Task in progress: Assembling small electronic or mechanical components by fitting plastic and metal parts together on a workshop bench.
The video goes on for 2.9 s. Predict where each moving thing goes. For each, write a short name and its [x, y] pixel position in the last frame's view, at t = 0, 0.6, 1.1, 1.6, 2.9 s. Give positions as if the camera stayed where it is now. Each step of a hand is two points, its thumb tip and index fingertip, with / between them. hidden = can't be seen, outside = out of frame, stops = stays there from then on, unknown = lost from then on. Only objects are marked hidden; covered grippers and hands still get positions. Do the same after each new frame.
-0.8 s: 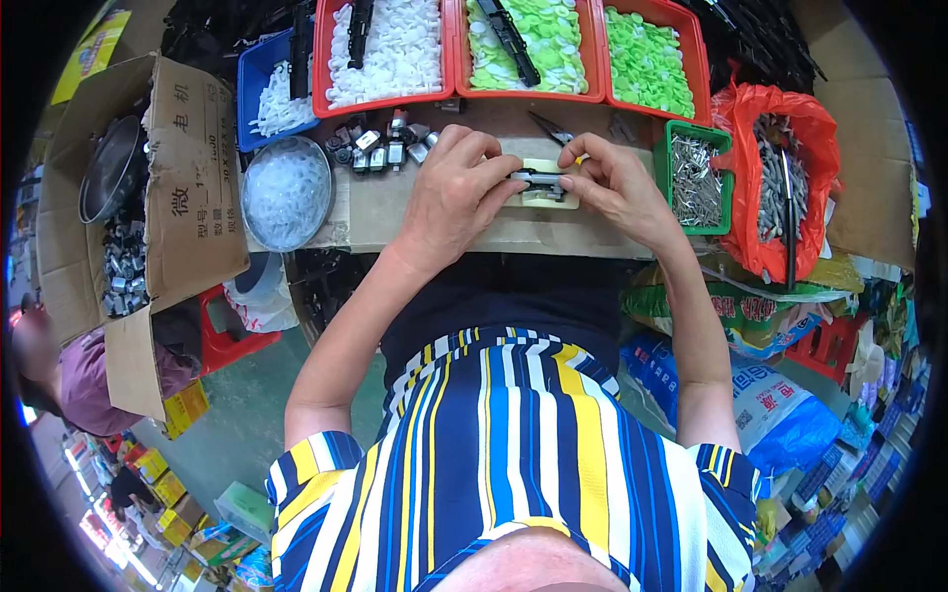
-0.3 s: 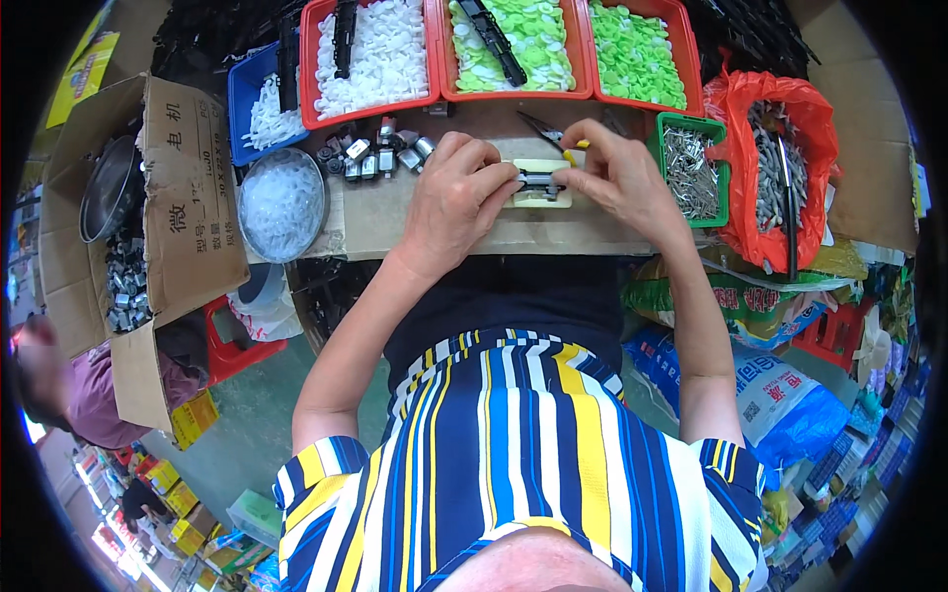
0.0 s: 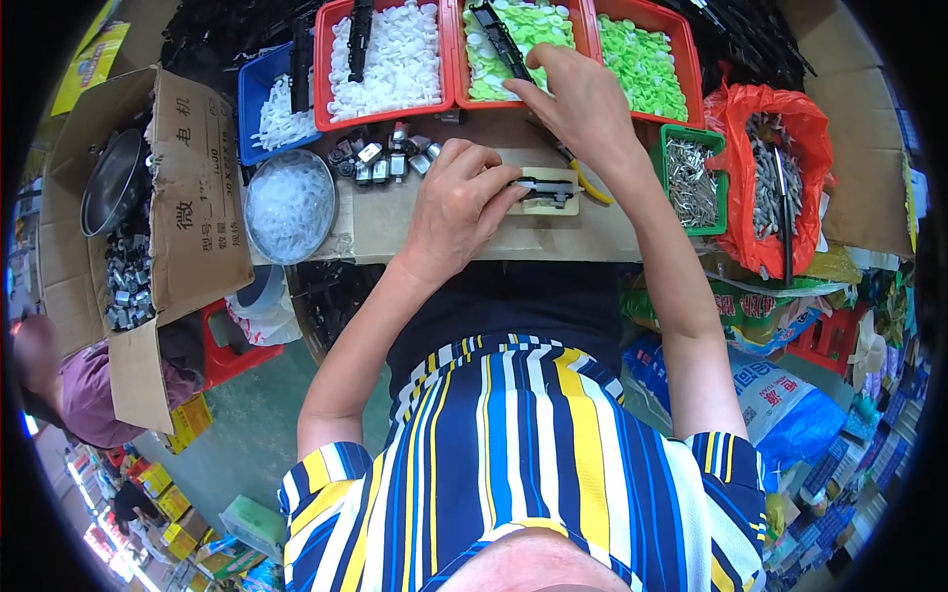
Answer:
long black plastic housing cover: hidden hidden [500, 136] [519, 181] [512, 179]
left hand: [515, 192]/[511, 177] [492, 192]/[489, 178] [439, 122]/[439, 97] [456, 151]/[464, 148] [454, 179]/[454, 169]
right hand: [512, 82]/[542, 74] outside [519, 119]/[514, 125] [534, 199]/[540, 170] [534, 192]/[534, 161]

